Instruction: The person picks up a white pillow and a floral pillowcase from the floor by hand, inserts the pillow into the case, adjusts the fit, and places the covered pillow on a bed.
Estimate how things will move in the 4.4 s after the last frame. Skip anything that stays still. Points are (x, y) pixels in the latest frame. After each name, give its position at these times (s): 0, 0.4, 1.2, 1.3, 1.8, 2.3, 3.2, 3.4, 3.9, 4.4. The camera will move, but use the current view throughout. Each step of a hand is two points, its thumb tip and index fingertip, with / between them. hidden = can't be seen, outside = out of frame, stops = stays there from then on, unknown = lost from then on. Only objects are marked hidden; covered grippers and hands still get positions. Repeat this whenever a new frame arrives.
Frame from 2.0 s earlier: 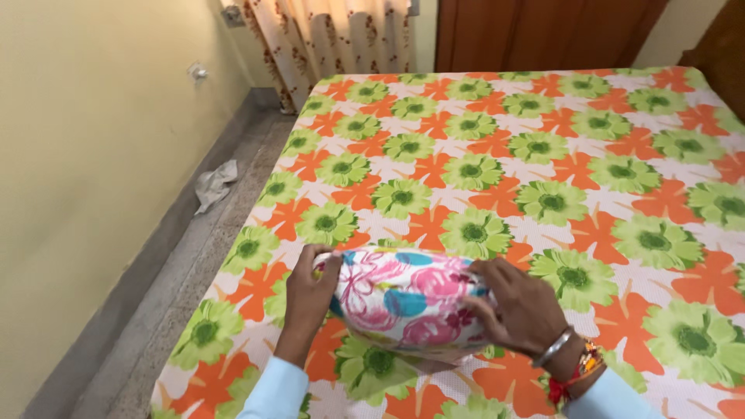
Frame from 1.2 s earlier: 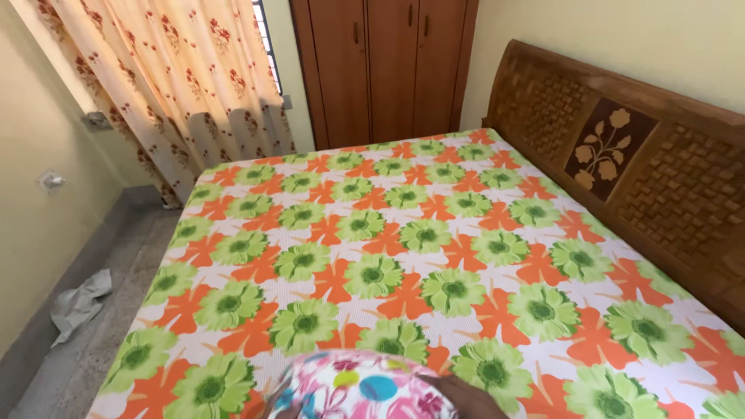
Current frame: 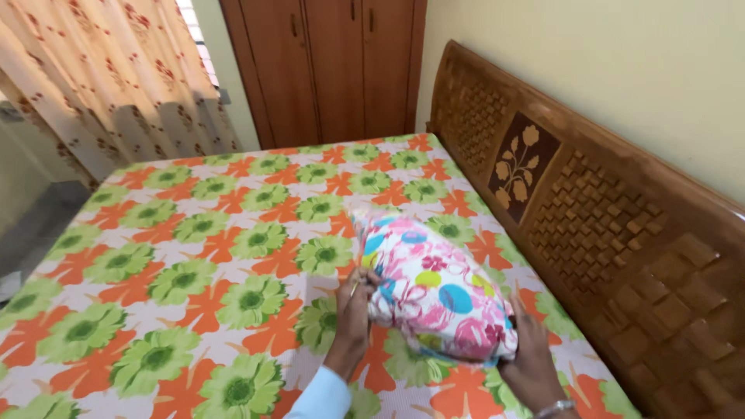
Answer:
pillow in pink floral pillowcase: (431, 285) (421, 229) (443, 126) (442, 123) (429, 140) (420, 157) (428, 172) stops
left hand: (369, 286)/(375, 285) (380, 247)/(383, 248) (395, 156)/(397, 153) (395, 148)/(397, 146) (395, 160)/(395, 157) (403, 197)/(403, 193) (416, 180)/(404, 179) (416, 182)/(402, 181) (416, 183)/(408, 177) (414, 180)/(406, 176)
right hand: (502, 362)/(513, 300) (489, 306)/(501, 264) (479, 181)/(480, 152) (471, 169)/(476, 143) (460, 159)/(453, 141) (460, 202)/(453, 185) (464, 170)/(461, 172) (461, 175)/(462, 174) (467, 177)/(468, 174) (468, 178)/(472, 178)

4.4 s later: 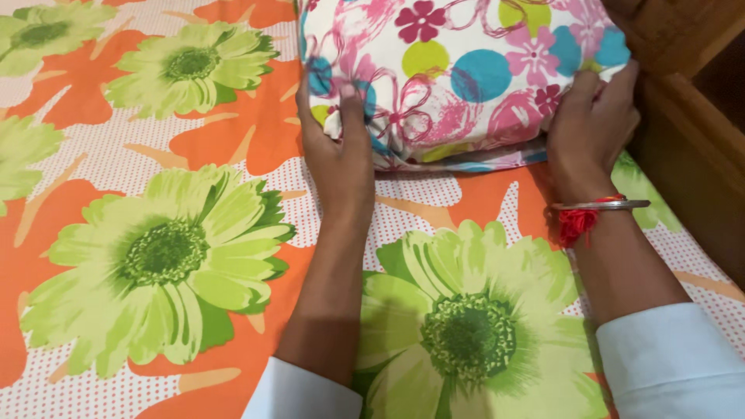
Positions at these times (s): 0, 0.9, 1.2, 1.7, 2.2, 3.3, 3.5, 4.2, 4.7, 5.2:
left hand: (349, 88)/(318, 61) outside outside unknown
right hand: (587, 79)/(596, 72) outside outside unknown

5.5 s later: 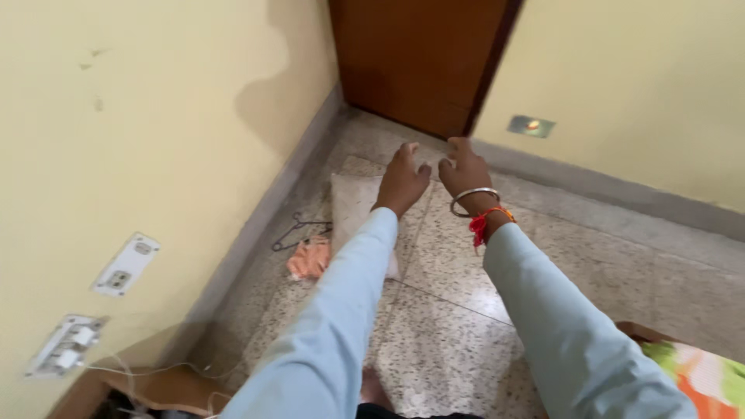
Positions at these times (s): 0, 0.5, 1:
left hand: (427, 167)/(415, 145) (393, 157)/(382, 144) (369, 204)/(361, 195)
right hand: (445, 160)/(454, 140) (414, 154)/(415, 136) (398, 208)/(397, 197)

